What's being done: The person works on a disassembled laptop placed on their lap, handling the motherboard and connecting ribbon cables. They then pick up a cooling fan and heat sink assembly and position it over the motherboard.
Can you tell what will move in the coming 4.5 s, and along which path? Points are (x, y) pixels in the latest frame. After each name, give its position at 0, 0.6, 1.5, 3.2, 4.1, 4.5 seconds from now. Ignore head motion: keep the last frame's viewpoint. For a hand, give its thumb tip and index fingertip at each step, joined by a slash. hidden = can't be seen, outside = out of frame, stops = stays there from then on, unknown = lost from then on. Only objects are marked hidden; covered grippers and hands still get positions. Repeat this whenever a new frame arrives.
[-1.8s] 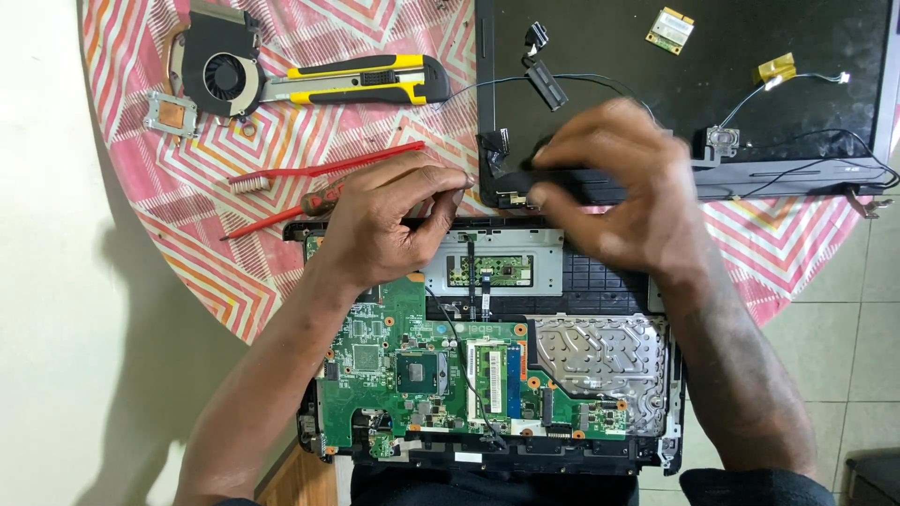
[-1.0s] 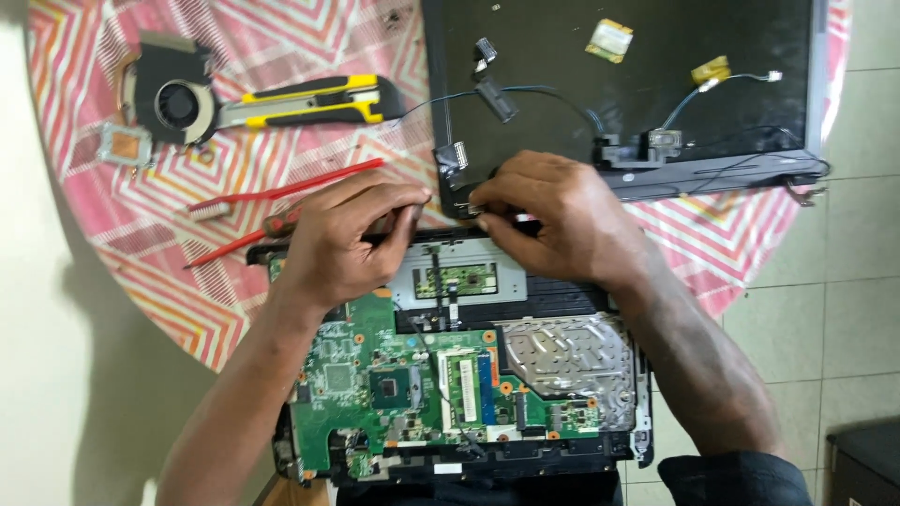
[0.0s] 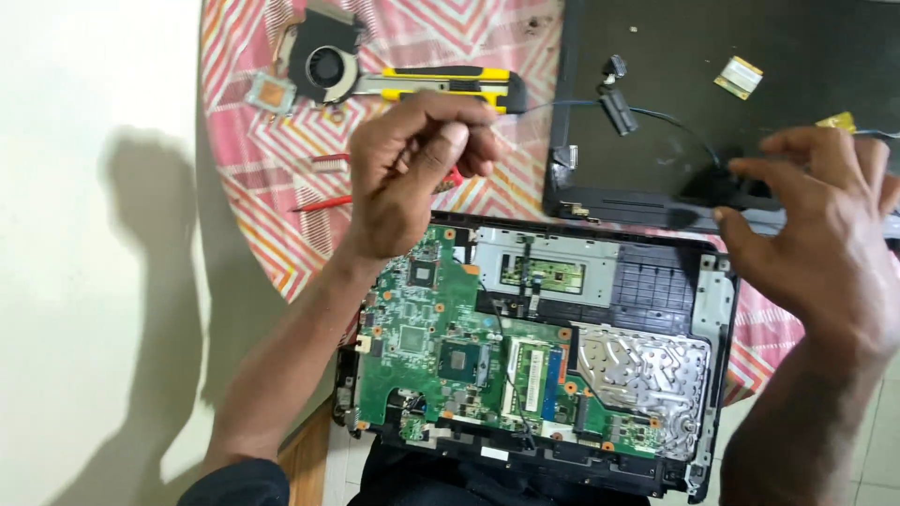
black plastic speaker piece with blue wires and yellow tape: (734, 183) (812, 171) (778, 282) (662, 477) outside (603, 503)
left hand: (459, 128)/(486, 121) (415, 300)/(416, 278) (425, 297)/(420, 283) (443, 479)/(454, 420) (491, 415)/(540, 409) (537, 398)/(553, 394)
right hand: (718, 216)/(738, 163) (784, 192)/(833, 145) (894, 404)/(890, 328) outside/(699, 469) outside outside/(663, 495)

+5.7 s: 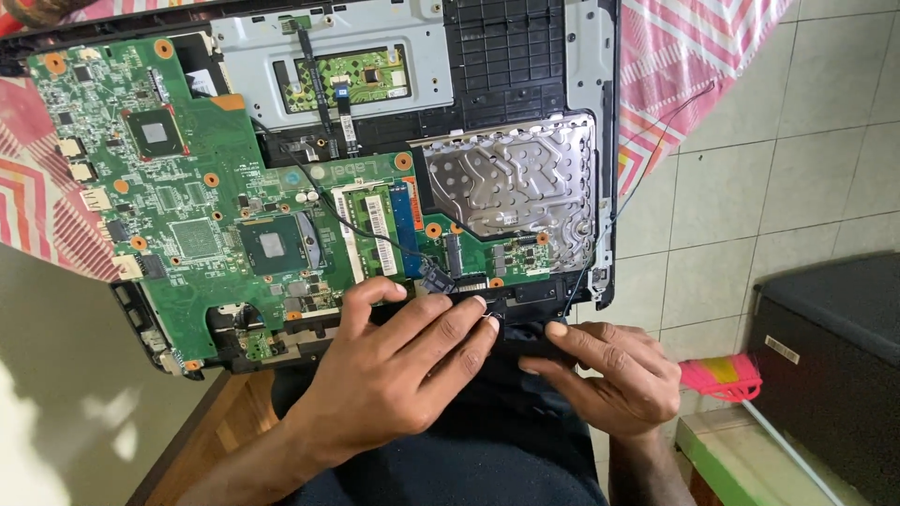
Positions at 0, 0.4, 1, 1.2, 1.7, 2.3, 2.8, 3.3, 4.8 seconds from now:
black plastic speaker piece with blue wires and yellow tape: (523, 337) (536, 312) (545, 305) (555, 319) (545, 305) (550, 302) (543, 305) (525, 304) (542, 298)
left hand: (480, 332)/(485, 328) (508, 332)/(502, 319) (522, 333)/(514, 316) (542, 351)/(523, 327) (525, 308)/(513, 302) (528, 329)/(520, 296) (489, 334)/(516, 299) (467, 325)/(498, 300) (506, 328)/(511, 292)
right hand: (523, 354)/(557, 329) (549, 323)/(571, 325) (574, 311)/(593, 290) (595, 317)/(601, 292) (578, 287)/(571, 272) (569, 324)/(591, 296) (561, 325)/(588, 295) (542, 321)/(556, 290) (567, 306)/(585, 278)

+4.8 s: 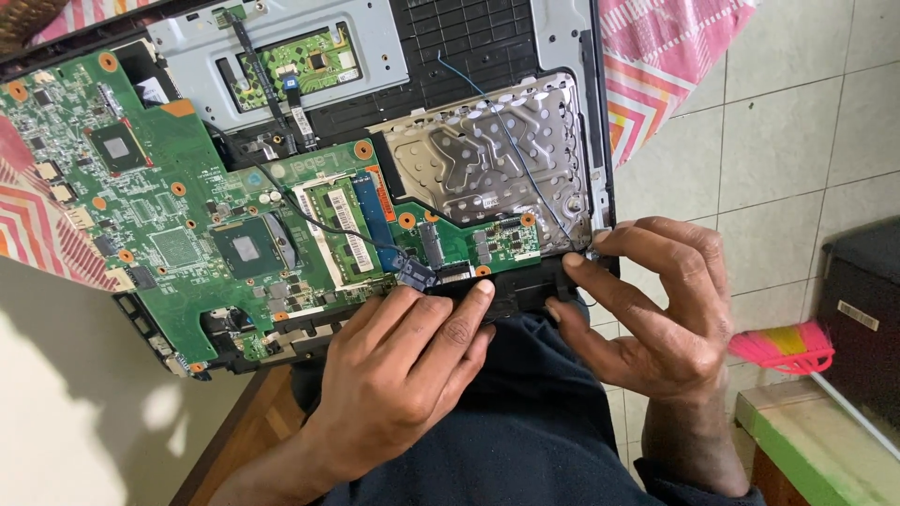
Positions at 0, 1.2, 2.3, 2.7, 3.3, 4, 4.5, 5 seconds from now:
black plastic speaker piece with blue wires and yellow tape: (523, 287) (524, 383) (449, 377) (434, 378) (496, 308) (550, 295) (563, 308) (529, 310)
left hand: (486, 321)/(487, 282) outside/(465, 345) (437, 383)/(417, 349) (435, 392)/(397, 386) (490, 316)/(488, 310) (534, 289)/(532, 300) (544, 319)/(555, 301) (496, 350)/(468, 293)
right hand: (553, 293)/(570, 262) (600, 416)/(561, 303) (507, 354)/(445, 252) (535, 407)/(538, 362) (571, 342)/(579, 333) (594, 328)/(607, 327) (584, 319)/(577, 288) (605, 326)/(586, 280)

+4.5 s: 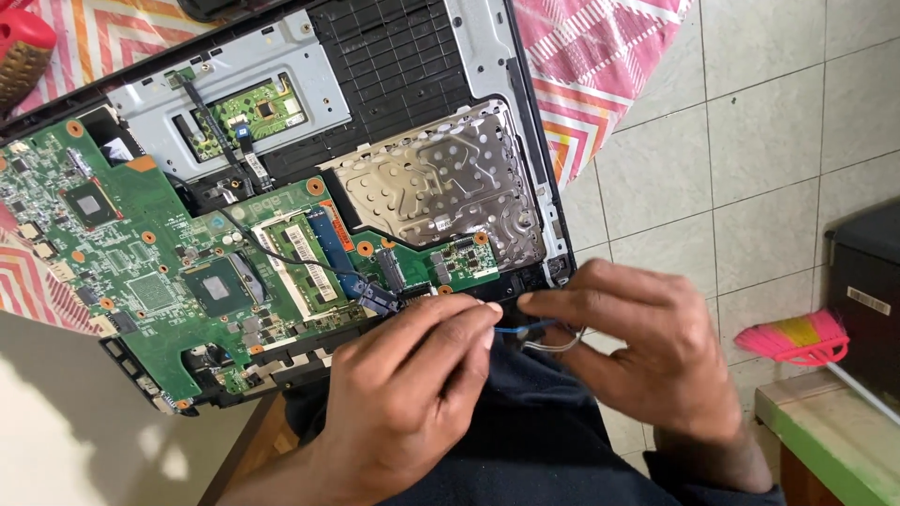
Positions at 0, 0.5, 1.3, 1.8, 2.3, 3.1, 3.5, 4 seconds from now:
black plastic speaker piece with blue wires and yellow tape: (503, 318) (469, 322) outside outside outside stops
laptop frame with green motherboard: (281, 211) (281, 211) (281, 211) (281, 211) (319, 187) (355, 163) (338, 150) (245, 172)
left hand: (488, 329)/(498, 311) (430, 364)/(397, 311) outside outside (129, 458)/(166, 444) (287, 391)/(281, 422) (335, 336)/(336, 316) (112, 399)/(142, 362)
right hand: (536, 326)/(524, 296) (541, 332)/(527, 288) outside outside unknown

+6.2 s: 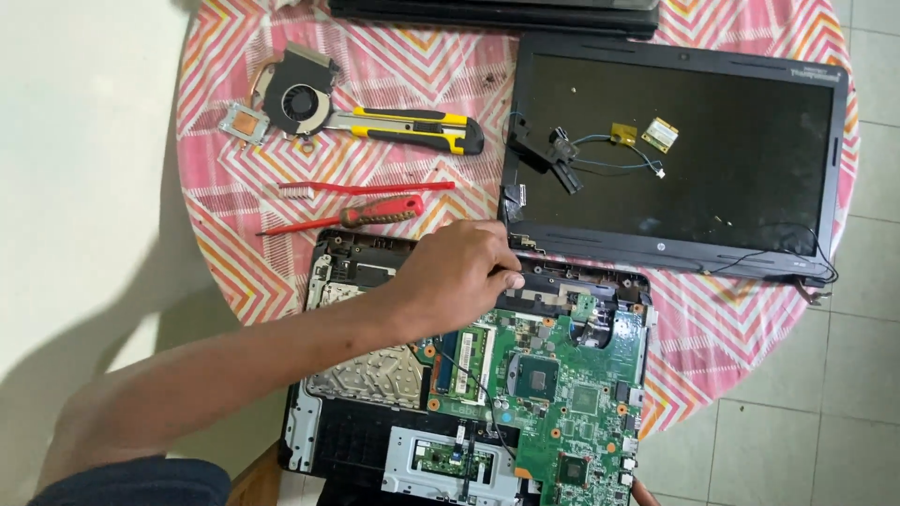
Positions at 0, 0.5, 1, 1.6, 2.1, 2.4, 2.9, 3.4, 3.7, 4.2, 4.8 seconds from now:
laptop frame with green motherboard: (467, 387) (475, 379) (483, 372) (460, 365) (450, 367) (438, 361) (439, 359) (439, 359) (438, 360) (427, 364) (431, 364)
left hand: (513, 273)/(518, 277) (389, 302)/(392, 280) (417, 505)/(403, 445) outside/(473, 505) outside/(543, 497) outside/(558, 497) outside/(568, 492) outside/(567, 492) outside/(569, 492) outside/(605, 449) outside/(589, 444)

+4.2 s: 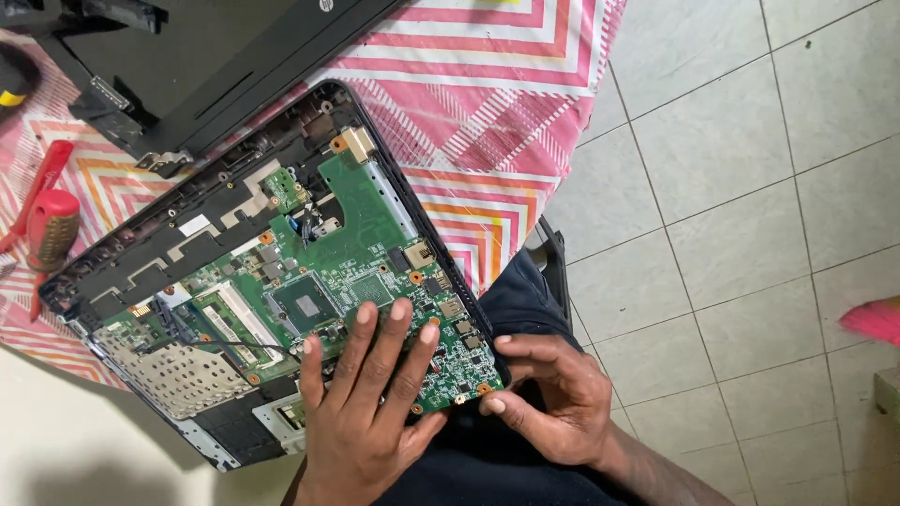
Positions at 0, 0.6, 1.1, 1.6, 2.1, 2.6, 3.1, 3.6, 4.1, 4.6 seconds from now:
laptop frame with green motherboard: (274, 316) (266, 321) (261, 326) (262, 331) (265, 322) (272, 318) (297, 324) (269, 343) stops
left hand: (451, 410)/(432, 329) (459, 391)/(426, 324) (457, 374)/(425, 329) (444, 370)/(422, 325) (457, 378)/(431, 324) (468, 371)/(443, 322) (468, 370)/(451, 311) (349, 468)/(310, 417) (45, 454)/(30, 444) (62, 385)/(45, 383)
right hand: (489, 395)/(506, 346) (488, 388)/(502, 340) (493, 364)/(501, 310) (483, 371)/(496, 313) (488, 371)/(500, 320) (500, 362)/(505, 317) (499, 382)/(516, 328) (500, 187)/(513, 175) (49, 98)/outside (15, 26)/outside

